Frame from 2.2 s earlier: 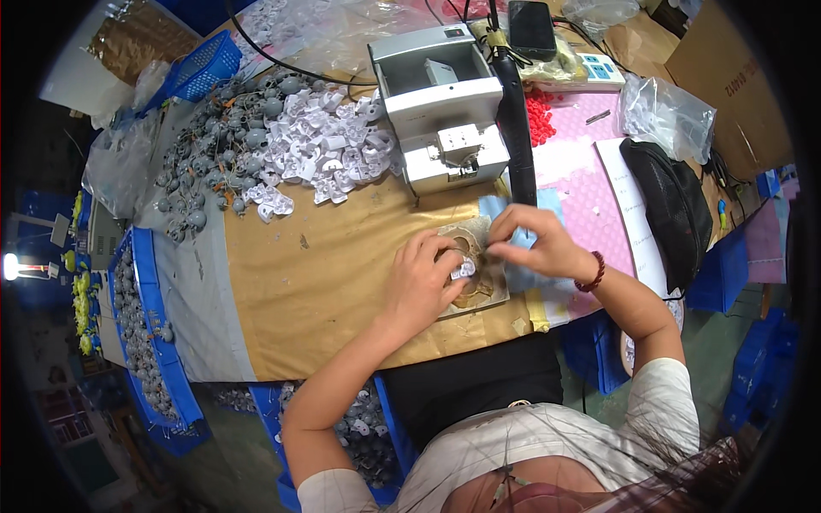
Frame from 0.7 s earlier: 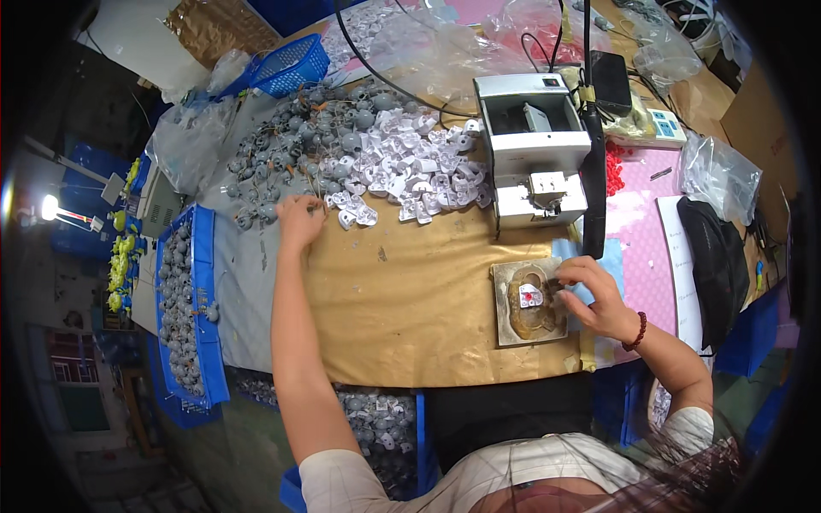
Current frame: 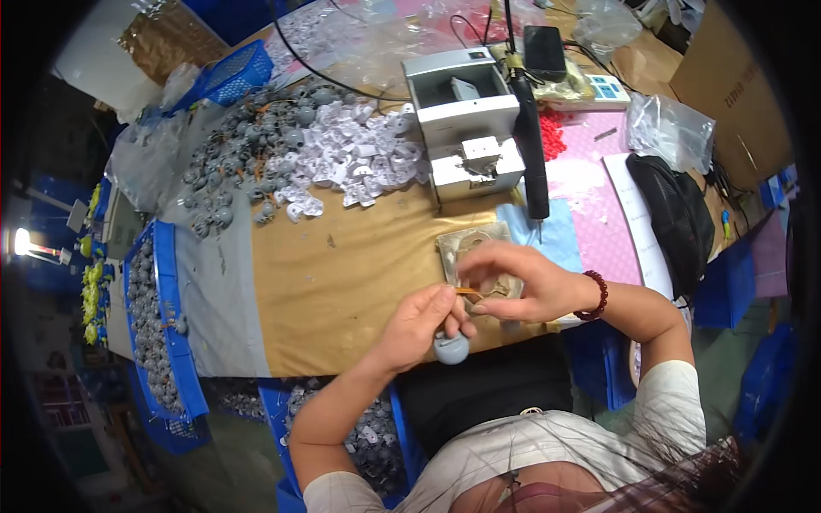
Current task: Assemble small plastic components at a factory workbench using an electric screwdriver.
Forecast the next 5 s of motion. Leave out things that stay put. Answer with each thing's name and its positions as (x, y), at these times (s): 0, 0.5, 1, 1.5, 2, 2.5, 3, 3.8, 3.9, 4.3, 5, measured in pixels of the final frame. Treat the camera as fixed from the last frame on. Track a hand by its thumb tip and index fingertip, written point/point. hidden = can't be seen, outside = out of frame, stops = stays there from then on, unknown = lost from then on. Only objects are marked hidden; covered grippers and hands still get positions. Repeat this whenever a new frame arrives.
black electric screwdriver: (530, 141) (530, 141) (530, 141) (530, 141) (530, 141) (530, 141) (530, 141) (505, 82) (486, 87) (500, 151) (518, 216)
grey ball parts on a string: (452, 346) (469, 321) (465, 313) (528, 258) (530, 235) (484, 251) (481, 248) (481, 247) (481, 248) (480, 250) hidden
left hand: (442, 290)/(462, 315) (477, 325)/(474, 297) (467, 319)/(468, 293) (476, 295)/(477, 267) (474, 288)/(476, 268) (474, 292)/(475, 272) (477, 272)/(475, 251) (476, 269)/(475, 251) (475, 271)/(475, 252) (477, 271)/(473, 253) (482, 273)/(474, 261)
right hand: (480, 312)/(460, 272) (498, 282)/(482, 269) (502, 290)/(481, 270) (547, 262)/(531, 236) (528, 248)/(519, 231) (488, 261)/(496, 244) (502, 224)/(512, 181) (460, 97)/(478, 73) (448, 100)/(462, 77) (457, 200)/(465, 132) (465, 250)/(458, 210)

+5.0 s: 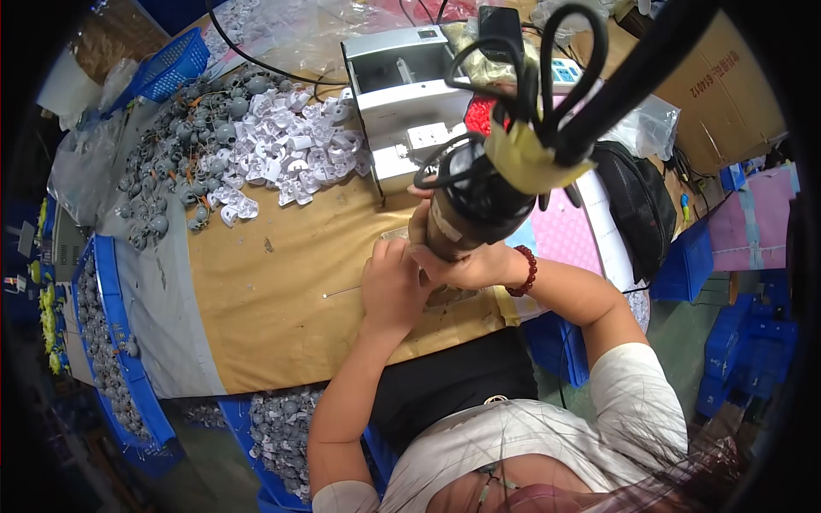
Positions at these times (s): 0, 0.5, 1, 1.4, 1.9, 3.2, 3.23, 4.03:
black electric screwdriver: (472, 212) (465, 227) (490, 118) (484, 124) stops
white plastic shell: hidden hidden hidden hidden hidden (326, 266) (330, 287) (430, 260)
left hand: (432, 270)/(423, 258) (434, 264)/(424, 252) (425, 266)/(418, 242) (429, 273)/(421, 254) (430, 271)/(422, 253) (318, 262)/(317, 249) (320, 274)/(319, 260) (427, 269)/(427, 252)
right hand: (414, 252)/(403, 208) (416, 260)/(412, 229) (461, 158)/(481, 115) (436, 247)/(431, 236) (423, 207)/(422, 211) (531, 130)/(529, 121) (533, 128)/(529, 120) (451, 253)/(454, 243)

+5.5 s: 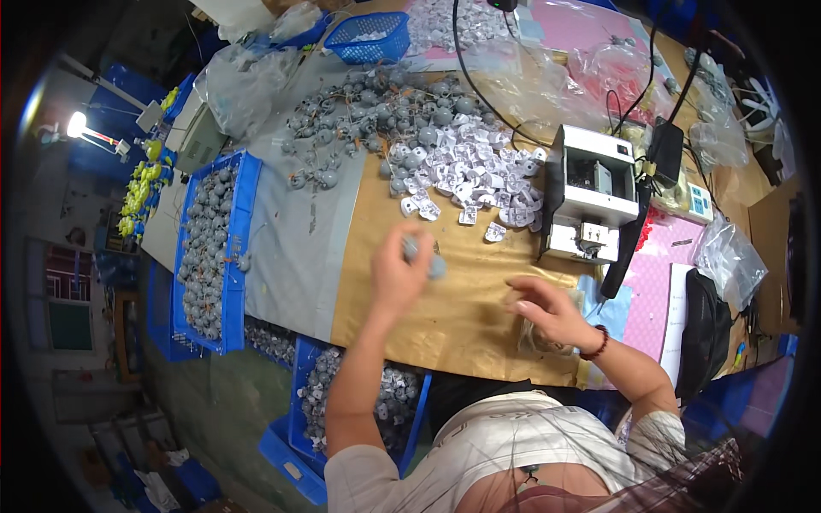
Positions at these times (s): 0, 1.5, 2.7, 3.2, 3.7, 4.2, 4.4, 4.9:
black electric screwdriver: (631, 233) (631, 233) (631, 233) (631, 233) (628, 234) (673, 225) (635, 191) (621, 278)
grey ball parts on a string: (423, 259) (530, 345) (576, 305) (556, 305) stops
left hand: (430, 239)/(418, 229) (530, 350)/(535, 329) (533, 338)/(548, 317) (539, 332)/(548, 317) (549, 324)/(555, 304) stops
right hand: (518, 309)/(509, 288) (561, 338)/(553, 318) (578, 316)/(580, 296) (558, 315)/(560, 288) (612, 244)/(627, 225) (623, 219)/(649, 188) (598, 191)/(612, 180) (570, 292)/(594, 245)

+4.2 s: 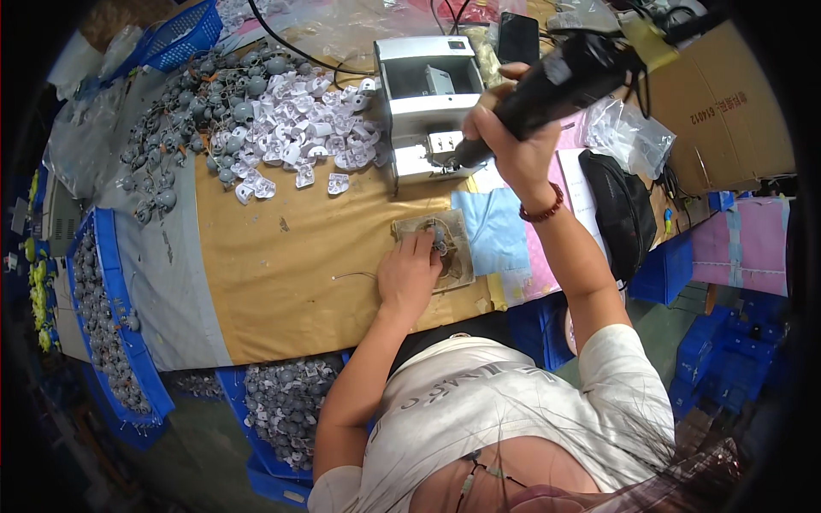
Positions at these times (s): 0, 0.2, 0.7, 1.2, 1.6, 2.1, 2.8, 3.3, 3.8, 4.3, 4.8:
black electric screwdriver: (539, 100) (477, 77) (492, 180) (492, 198) (498, 248) (510, 156) (490, 127) stops
left hand: (434, 255)/(432, 235) (435, 255)/(431, 234) (433, 255)/(428, 236) (433, 256)/(429, 234) (432, 260)/(430, 235) (431, 255)/(424, 231) (433, 257)/(428, 237) (435, 264)/(431, 245) (336, 410)/(330, 391) (351, 202)/(345, 181) (327, 200)/(326, 182)
right hand: (470, 113)/(494, 68) (427, 91)/(444, 74) (436, 217)/(444, 154) (435, 229)/(446, 168) (441, 254)/(439, 226) (454, 193)/(466, 165) (435, 224)/(432, 215) (436, 195)/(431, 201) (500, 176)/(493, 175) (493, 157)/(493, 151) (499, 152)/(500, 147)

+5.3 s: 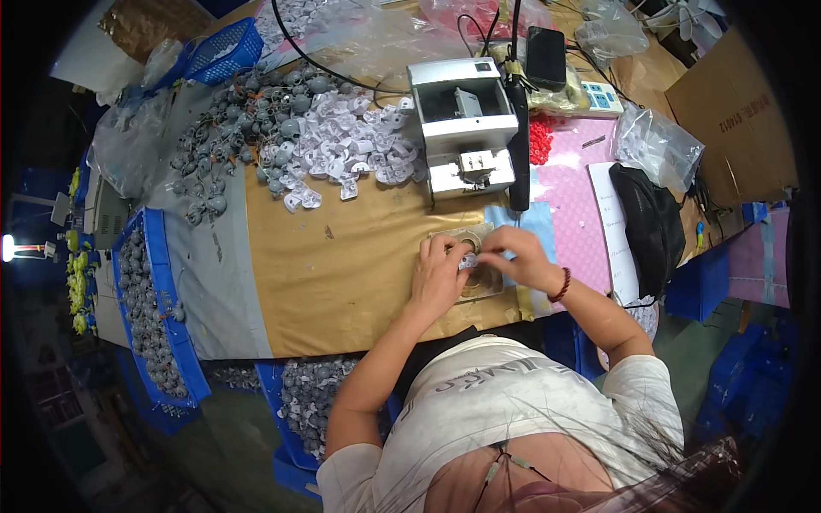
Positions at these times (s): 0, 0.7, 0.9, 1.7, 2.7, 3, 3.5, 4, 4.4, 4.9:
grey ball parts on a string: hidden hidden (279, 126) (365, 255) (451, 295) (455, 293) (511, 254) (514, 251) (496, 233) (469, 249)
left hand: (468, 274)/(466, 249) (302, 130)/(284, 119) (291, 130)/(276, 114) (374, 278)/(357, 241) (463, 302)/(458, 284) (461, 298)/(460, 279) (456, 288)/(465, 261) (454, 286)/(464, 262) (459, 283)/(464, 262) (460, 283)/(463, 269)
right hand: (482, 260)/(487, 253) (474, 274)/(470, 261) (493, 258)/(494, 238) (416, 225)/(401, 213) (479, 277)/(467, 262) (480, 281)/(473, 268) (527, 248)/(516, 230) (506, 231)/(501, 231) (498, 238)/(484, 225) (471, 258)/(477, 241)

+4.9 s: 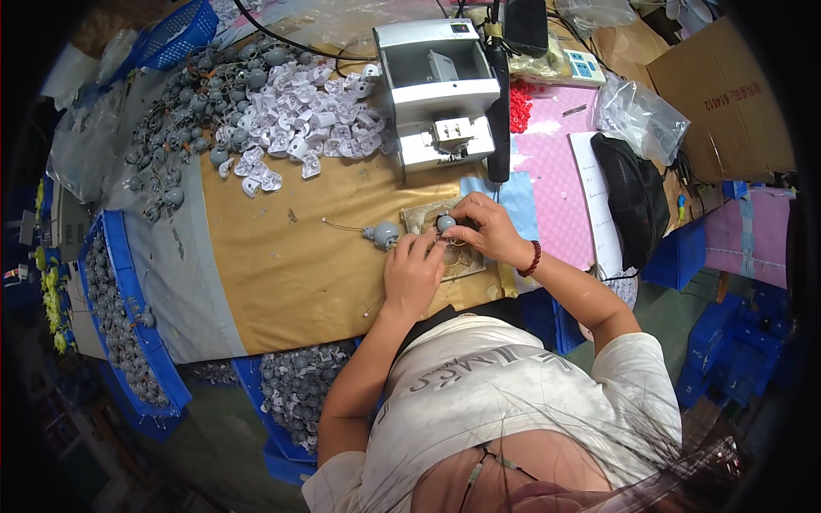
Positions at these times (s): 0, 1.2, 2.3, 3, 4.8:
black electric screwdriver: (496, 115) (580, 92) (496, 187) (502, 228) (499, 121)
left hand: (437, 261)/(440, 246) (440, 246)/(438, 224) (439, 245)/(436, 232) (445, 246)/(441, 223) (314, 359)/(304, 343)
right hand: (448, 234)/(454, 216) (491, 105)/(522, 48) (443, 227)/(448, 162) (444, 248)/(445, 211) (522, 139)/(524, 130)

